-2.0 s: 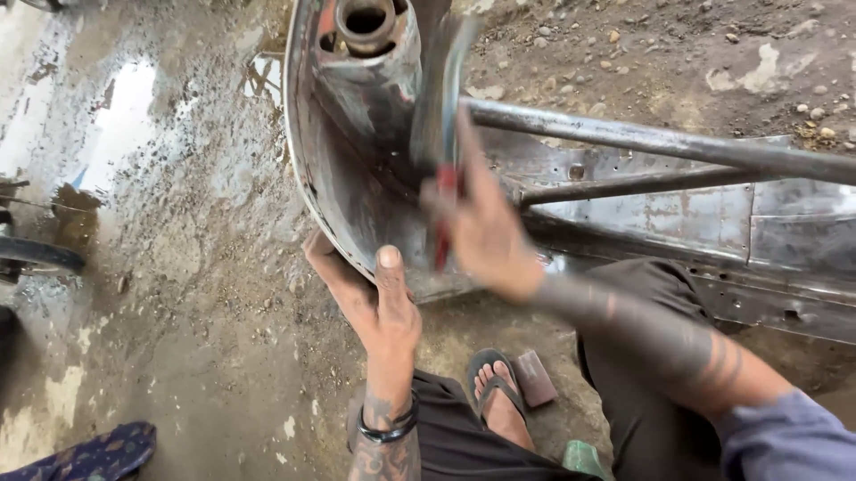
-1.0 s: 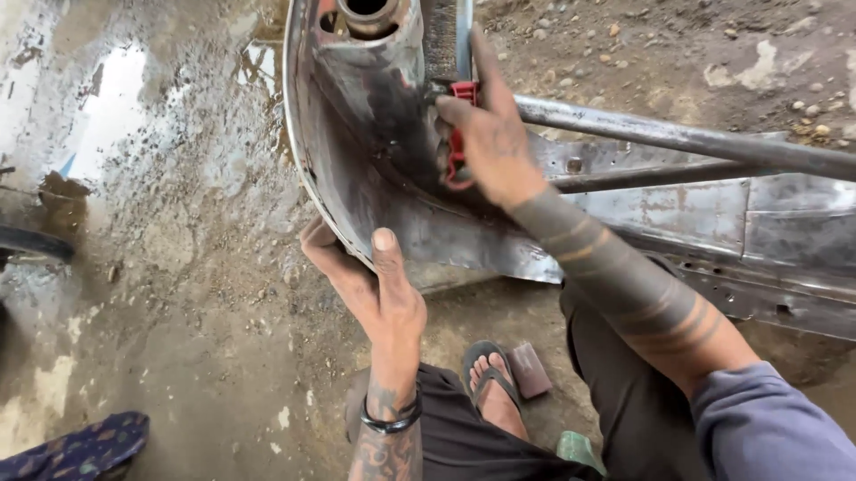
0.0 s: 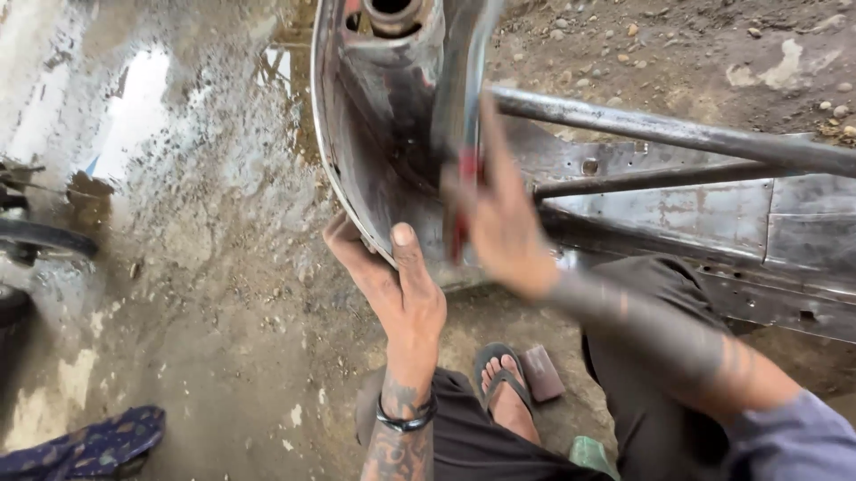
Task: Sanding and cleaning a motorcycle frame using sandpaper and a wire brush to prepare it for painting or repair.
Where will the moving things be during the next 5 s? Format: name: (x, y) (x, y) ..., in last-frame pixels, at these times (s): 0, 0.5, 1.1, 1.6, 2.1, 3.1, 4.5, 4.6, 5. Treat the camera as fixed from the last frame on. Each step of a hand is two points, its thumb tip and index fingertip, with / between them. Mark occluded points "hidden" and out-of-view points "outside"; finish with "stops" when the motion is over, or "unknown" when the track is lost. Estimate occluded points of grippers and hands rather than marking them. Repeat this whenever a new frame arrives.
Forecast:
wire brush with red handle: (465, 118) (480, 87) (479, 94) (459, 134) (464, 140) (656, 318) (598, 327) (596, 320) (596, 289)
bare metal scooter frame: (575, 199) (583, 206) (586, 202) (571, 197) (578, 199) (635, 201) (657, 191) (652, 194) (666, 188)
left hand: (398, 226)/(363, 203) (395, 227)/(358, 203) (400, 226)/(362, 203) (396, 232)/(358, 207) (394, 231)/(363, 208) (550, 147)/(480, 88) (441, 98)/(430, 41) (455, 112)/(441, 51) (472, 175)/(453, 103)
right hand: (452, 146)/(486, 69) (462, 126)/(490, 43) (456, 125)/(488, 46) (442, 176)/(477, 95) (449, 164)/(481, 81) (778, 382)/(666, 317) (690, 375)/(612, 323) (681, 363)/(610, 316) (677, 328)/(608, 287)

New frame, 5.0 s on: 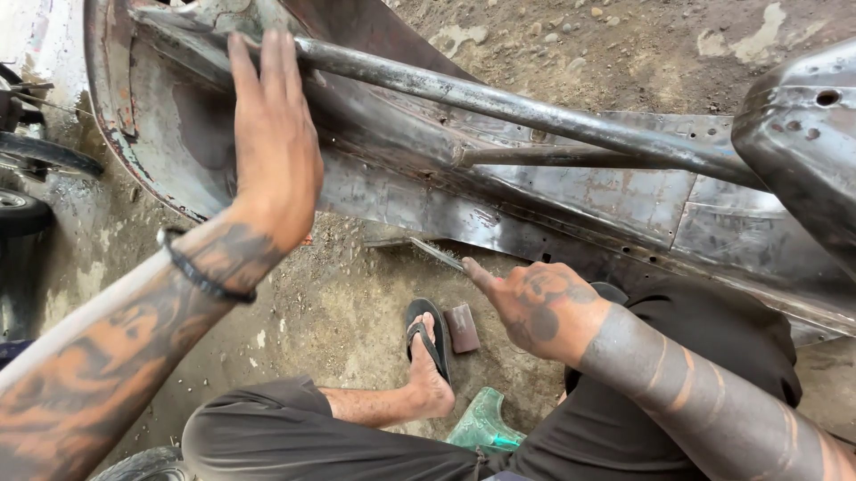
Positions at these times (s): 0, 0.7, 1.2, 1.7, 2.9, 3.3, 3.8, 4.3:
wire brush with red handle: (455, 263) (415, 193) (359, 124) (319, 151) (321, 14) (318, 24) (347, 129) (314, 48)
bare metal scooter frame: (515, 171) (377, 213) (268, 234) (284, 227) (315, 234) (318, 233) (305, 225) (281, 220)
left hand: (319, 145)/(300, 71) (142, 123)/(69, 49) (102, 143)/(52, 49) (167, 151)/(72, 44) (169, 153)/(80, 45) (163, 156)/(72, 45) (168, 150)/(85, 45) (162, 153)/(73, 45)
right hand: (518, 307)/(469, 262) (443, 232)/(453, 218) (373, 151)/(382, 171) (320, 169)/(338, 177) (307, 85)/(315, 97) (313, 90)/(313, 103) (351, 152)/(361, 158) (302, 93)/(315, 92)

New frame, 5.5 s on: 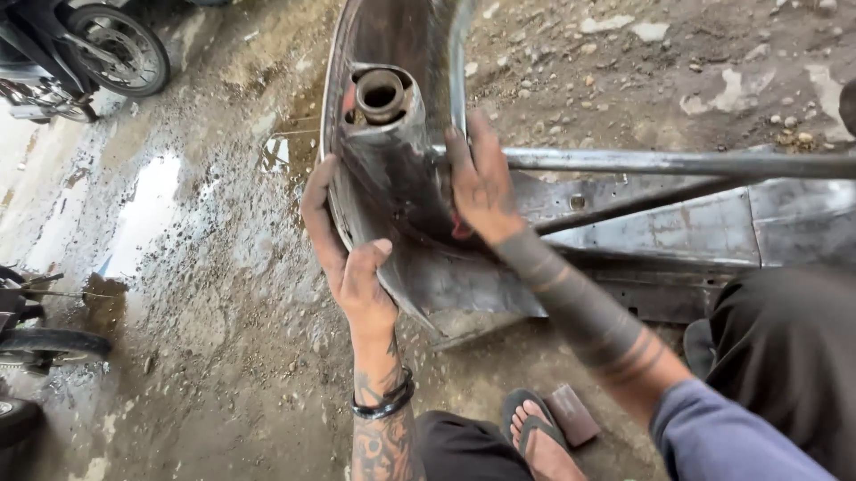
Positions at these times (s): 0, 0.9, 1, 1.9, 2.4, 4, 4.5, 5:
wire brush with red handle: (455, 107) (451, 199) (454, 198) (464, 281) (607, 317) (590, 303) (603, 292) (616, 280)
bare metal scooter frame: (575, 238) (568, 209) (571, 217) (616, 263) (572, 305) hidden hidden hidden
left hand: (374, 246)/(317, 161) (376, 237)/(322, 152) (376, 240)/(322, 155) (388, 251)/(330, 160) (373, 234)/(314, 184) unknown
right hand: (446, 146)/(453, 128) (459, 238)/(448, 214) (453, 231)/(449, 217) (498, 315)/(495, 294) (642, 333)/(654, 319) (609, 312)/(621, 292) (636, 312)/(644, 290) (675, 292)/(661, 275)

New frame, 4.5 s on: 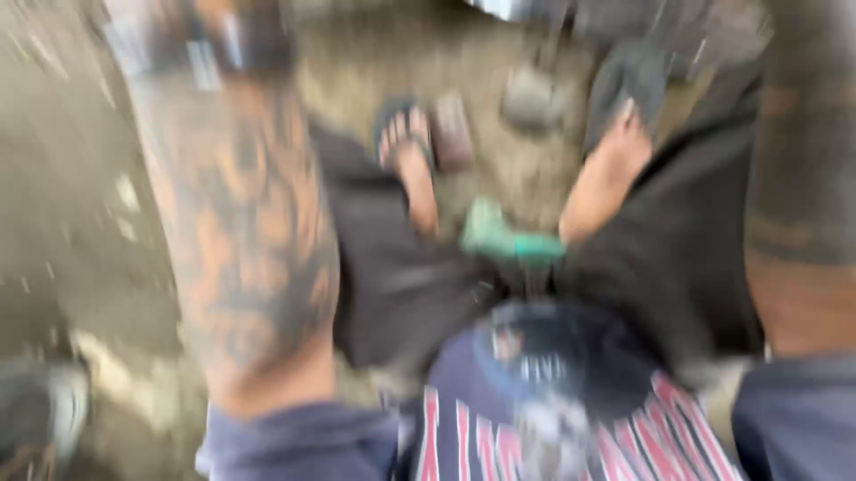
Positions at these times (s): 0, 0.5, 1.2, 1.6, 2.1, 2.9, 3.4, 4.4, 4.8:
wire brush with red handle: (573, 10) outside outside hidden hidden hidden hidden hidden hidden
right hand: (597, 54)/(615, 30) (669, 27)/outside outside unknown

